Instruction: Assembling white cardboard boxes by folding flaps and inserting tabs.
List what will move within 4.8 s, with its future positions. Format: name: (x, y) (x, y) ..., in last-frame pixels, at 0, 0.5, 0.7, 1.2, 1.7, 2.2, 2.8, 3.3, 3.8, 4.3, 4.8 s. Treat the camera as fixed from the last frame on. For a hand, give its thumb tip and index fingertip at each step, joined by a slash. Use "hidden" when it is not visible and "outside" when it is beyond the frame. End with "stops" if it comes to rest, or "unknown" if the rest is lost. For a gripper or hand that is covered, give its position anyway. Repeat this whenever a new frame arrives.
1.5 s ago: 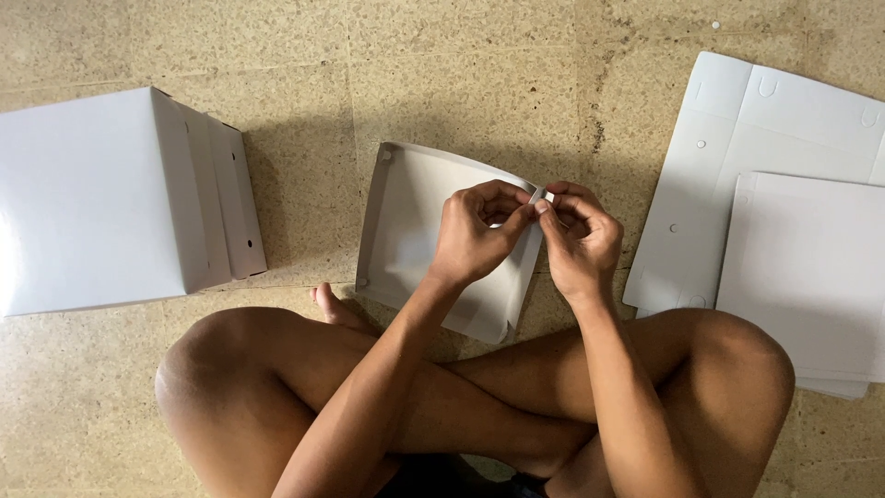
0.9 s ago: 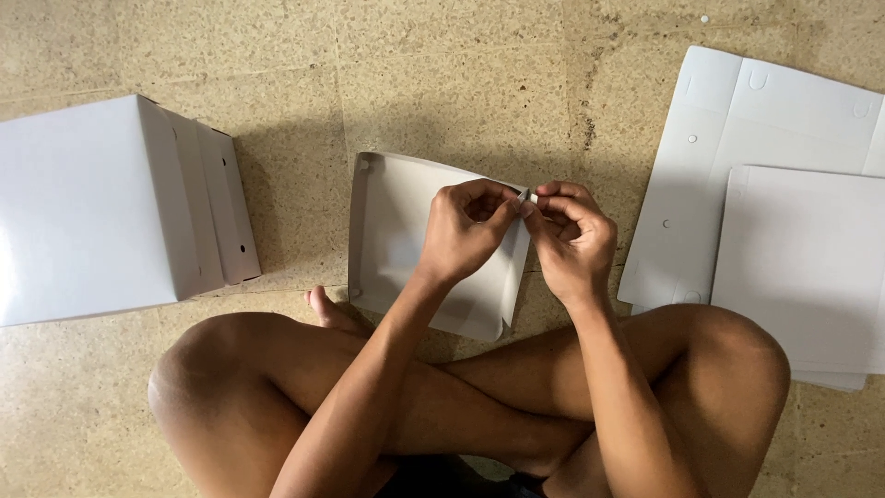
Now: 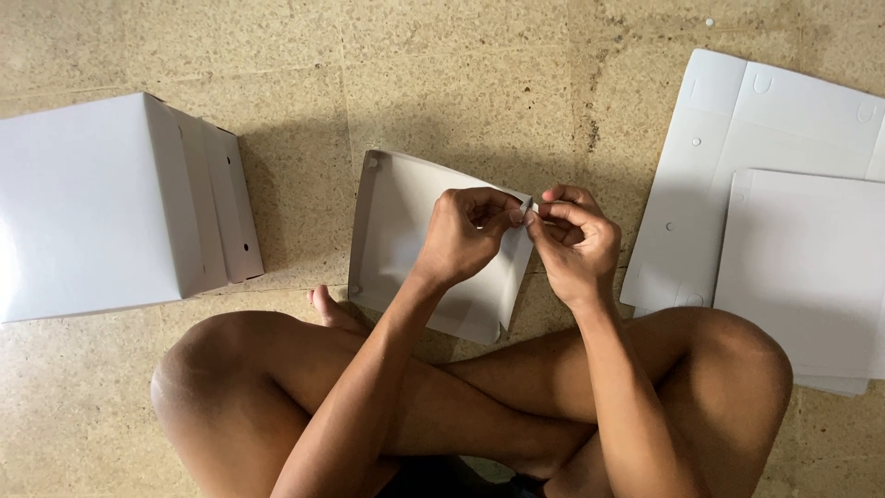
shallow white cardboard box lid: (437, 246) (437, 242) (437, 240) (438, 239) (434, 241) (433, 243) (429, 259) (419, 241) (433, 258) stops
left hand: (510, 218)/(516, 217) (516, 208)/(518, 202) (516, 207)/(518, 201) (514, 208)/(521, 200) (513, 205)/(515, 205) (519, 213)/(521, 214) (508, 225)/(511, 233) (504, 212)/(510, 218) (508, 219)/(513, 225) (504, 211)/(512, 215) (511, 211)/(511, 216)
right hand: (531, 216)/(538, 216) (533, 208)/(531, 202) (533, 209)/(533, 204) (535, 205)/(540, 202) (528, 207)/(533, 200) (535, 209)/(531, 206) (531, 220)/(524, 220) (520, 224)/(524, 222) (527, 221)/(523, 213) (512, 223)/(518, 210) (514, 216)/(518, 209)

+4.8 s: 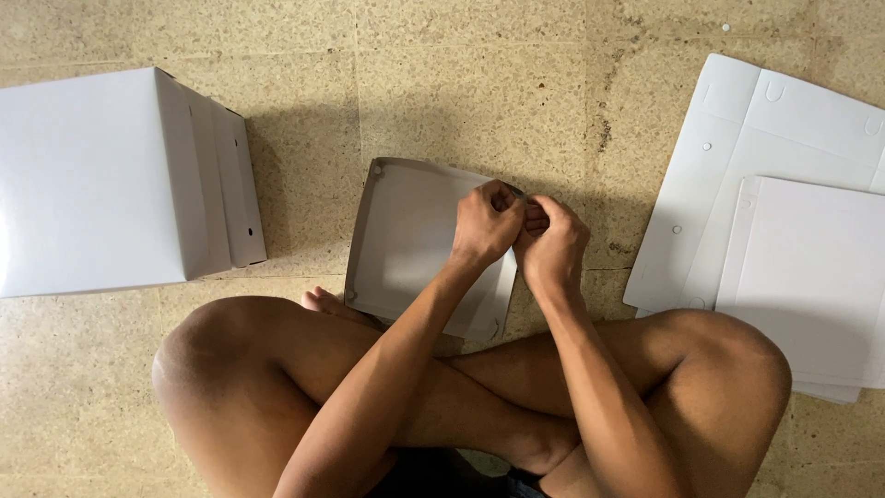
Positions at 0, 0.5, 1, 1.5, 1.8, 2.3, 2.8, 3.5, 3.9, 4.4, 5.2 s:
shallow white cardboard box lid: (436, 249) (434, 247) (433, 247) (483, 252) (489, 253) (485, 243) (478, 255) (465, 199) (431, 233) stops
left hand: (518, 207)/(516, 213) (504, 199)/(509, 211) (504, 201)/(511, 200) (419, 186)/(408, 173) (415, 186)/(427, 187) (417, 182)/(408, 188) (419, 220)/(384, 213) (416, 258)/(392, 240) (516, 259)/(515, 247) (529, 257)/(528, 244) (523, 254)/(528, 251)
right hand: (520, 213)/(524, 206) (518, 214)/(514, 208) (520, 208)/(517, 199) (560, 194)/(562, 186) (561, 194)/(559, 186) (555, 188)/(564, 178) (551, 306)/(590, 298) (544, 269)/(567, 237) (532, 264)/(551, 232) (546, 268)/(547, 227) (540, 256)/(546, 229)

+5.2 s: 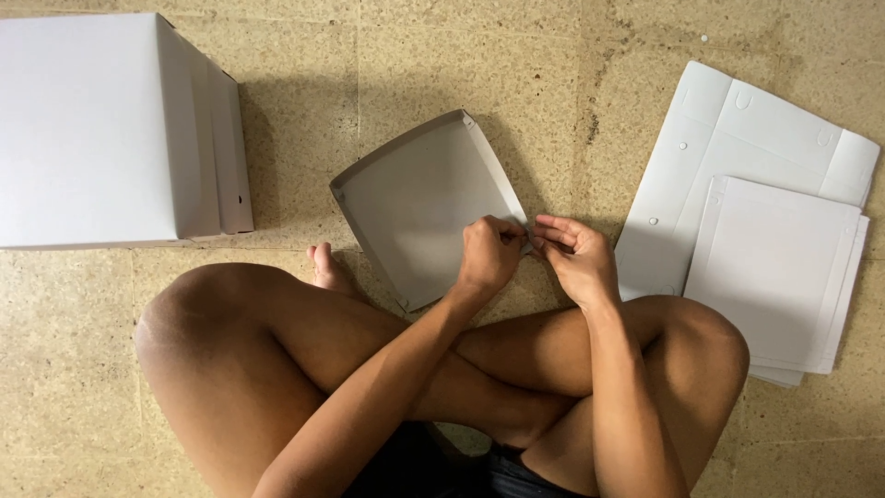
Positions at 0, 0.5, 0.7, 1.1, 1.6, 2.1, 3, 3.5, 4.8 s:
shallow white cardboard box lid: (430, 212) (430, 212) (434, 208) (437, 199) (435, 190) (436, 188) (450, 159) (436, 171) (465, 170)
left hand: (517, 240)/(522, 238) (525, 244)/(526, 240) (535, 237)/(529, 233) (535, 239)/(526, 234) (519, 234)/(518, 230) (512, 232)/(522, 225) (494, 241)/(497, 232) (503, 254)/(498, 237) (512, 253)/(510, 252)
right hand: (534, 243)/(540, 218) (537, 242)/(550, 214) (545, 237)/(548, 213) (548, 224)/(543, 212) (533, 229)/(530, 226) (529, 230)/(526, 226) (510, 252)/(513, 246) (509, 246)/(512, 241) (530, 233)/(536, 223)

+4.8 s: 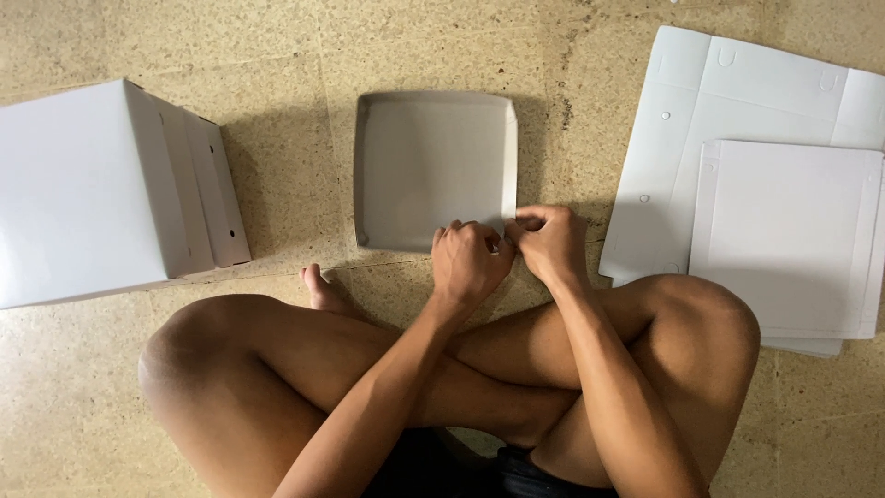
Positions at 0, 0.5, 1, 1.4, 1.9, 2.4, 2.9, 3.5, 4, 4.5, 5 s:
shallow white cardboard box lid: (436, 173) (416, 185) (414, 184) (417, 184) (422, 182) (418, 184) (409, 183) (410, 166) stops
left hand: (495, 248)/(495, 248) (477, 239)/(490, 231) (483, 246)/(492, 236) (488, 246)/(489, 237) (485, 248)/(491, 236) (482, 249)/(492, 236) (480, 248)/(486, 226) (487, 233)/(474, 193) (482, 237)/(480, 198) (490, 226)/(477, 194) (501, 223)/(499, 229)
right hand: (510, 226)/(516, 215) (508, 239)/(496, 228) (506, 240)/(497, 232) (508, 237)/(503, 227) (504, 247)/(505, 226) (506, 246)/(509, 226) (498, 240)/(504, 216) (508, 231)/(513, 202) (505, 229)/(516, 198) (507, 227)/(519, 197) (512, 222)/(522, 197)

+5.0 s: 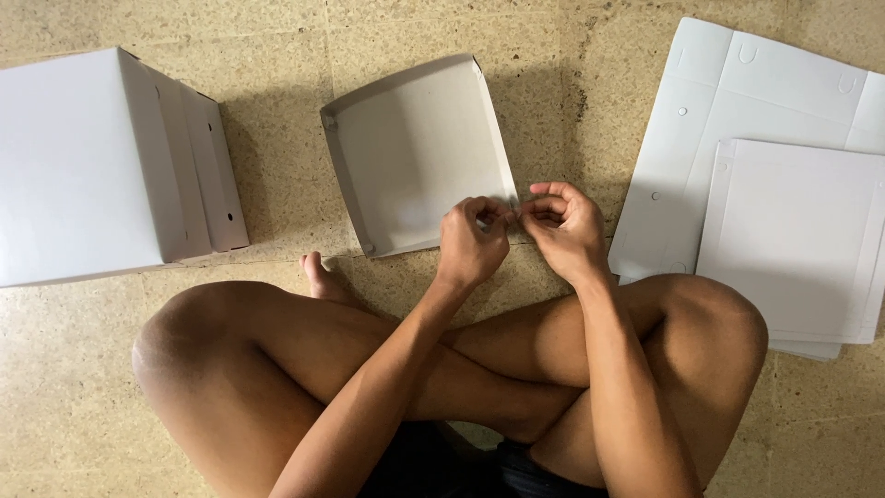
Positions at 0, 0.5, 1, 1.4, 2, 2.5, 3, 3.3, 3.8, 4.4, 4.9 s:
shallow white cardboard box lid: (420, 156) (458, 110) (461, 111) (457, 117) (444, 121) (423, 168) (413, 192) (410, 208) (408, 216) stops
left hand: (510, 217)/(509, 223) (515, 206)/(514, 204) (518, 206)/(519, 202) (516, 197)/(519, 198) (515, 204)/(516, 203) (508, 220)/(509, 225) (502, 215)/(499, 230) (502, 210)/(501, 219) (504, 219)/(504, 225) (497, 220)/(506, 218) (488, 213)/(498, 205)
right hand: (522, 216)/(533, 190) (535, 200)/(557, 192) (529, 199)/(554, 191) (528, 203)/(556, 193) (525, 206)/(544, 184) (514, 215)/(517, 212) (514, 214)/(512, 211) (514, 225)/(515, 212) (517, 222)/(516, 217) (518, 218)/(517, 214) (514, 214)/(514, 212)

